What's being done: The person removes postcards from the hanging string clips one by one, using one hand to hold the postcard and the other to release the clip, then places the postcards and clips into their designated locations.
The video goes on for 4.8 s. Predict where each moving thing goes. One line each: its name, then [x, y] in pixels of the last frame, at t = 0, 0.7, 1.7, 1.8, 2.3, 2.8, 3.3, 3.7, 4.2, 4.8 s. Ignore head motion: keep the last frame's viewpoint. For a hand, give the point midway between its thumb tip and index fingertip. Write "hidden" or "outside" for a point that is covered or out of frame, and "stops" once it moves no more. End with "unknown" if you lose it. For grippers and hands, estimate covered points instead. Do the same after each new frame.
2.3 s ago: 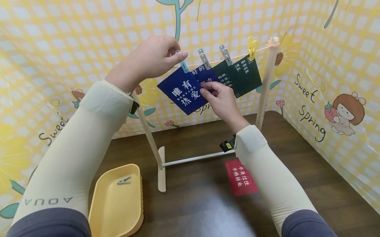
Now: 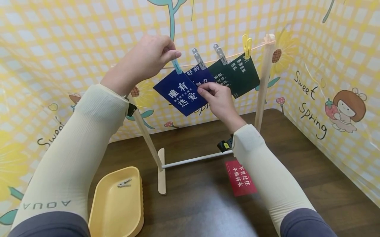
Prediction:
blue postcard with four large characters: [180, 92] [181, 93] [183, 93] [183, 94] [183, 96] [183, 97] [184, 98] [184, 100] [186, 101] [190, 105]
light blue clothespin: [176, 65] [173, 62] [171, 58] [171, 58] [170, 59] [168, 59] [164, 62] [162, 65] [156, 71] [148, 74]
left hand: [171, 56] [169, 52] [166, 48] [166, 48] [164, 49] [161, 50] [156, 54] [152, 57] [147, 64] [139, 69]
right hand: [192, 90] [192, 91] [194, 92] [194, 92] [193, 95] [194, 96] [193, 97] [194, 98] [196, 99] [199, 103]

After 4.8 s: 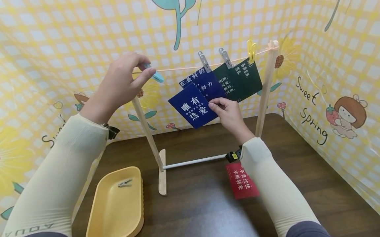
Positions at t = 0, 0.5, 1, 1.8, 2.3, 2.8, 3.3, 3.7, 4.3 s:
blue postcard with four large characters: [194, 106] [195, 108] [198, 109] [202, 111] [204, 114] [207, 117] [213, 121] [216, 125] [221, 133]
light blue clothespin: [155, 75] [147, 79] [139, 85] [130, 98] [124, 108] [118, 115] [113, 123] [115, 127] [112, 137]
left hand: [147, 70] [138, 73] [129, 79] [119, 94] [114, 103] [109, 111] [102, 121] [104, 125] [102, 133]
right hand: [202, 105] [204, 107] [206, 107] [210, 109] [212, 113] [215, 116] [220, 121] [223, 125] [229, 132]

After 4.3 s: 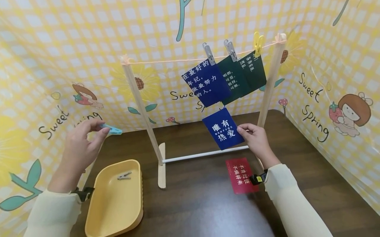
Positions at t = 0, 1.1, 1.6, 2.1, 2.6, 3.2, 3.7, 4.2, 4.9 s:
blue postcard with four large characters: [223, 129] [238, 146] [241, 153] [243, 157] [243, 161] [245, 169] stops
light blue clothespin: [112, 130] [98, 144] [104, 156] [113, 163] [116, 168] [118, 171] [122, 178] [124, 184] [124, 187]
left hand: [102, 126] [87, 143] [94, 155] [104, 160] [108, 163] [113, 165] [119, 171] [121, 178] [121, 180]
right hand: [230, 128] [243, 146] [246, 153] [248, 156] [248, 160] [248, 166] stops

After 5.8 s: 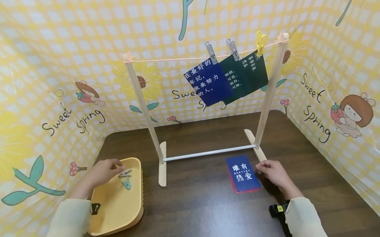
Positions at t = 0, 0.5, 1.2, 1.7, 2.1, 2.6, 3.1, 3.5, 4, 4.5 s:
left hand: [120, 165] [117, 147] [101, 106] [103, 81] [113, 74] [129, 63] [164, 51] [182, 52] [195, 47] [199, 41]
right hand: [249, 166] [251, 156] [245, 142] [239, 123] [236, 116] [234, 108] [232, 98] [228, 94] [231, 91] [230, 91]

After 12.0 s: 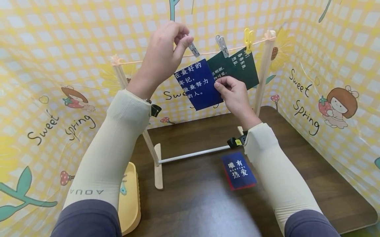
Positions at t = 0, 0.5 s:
gray clothespin: [192, 47] [183, 49]
left hand: [185, 38] [176, 41]

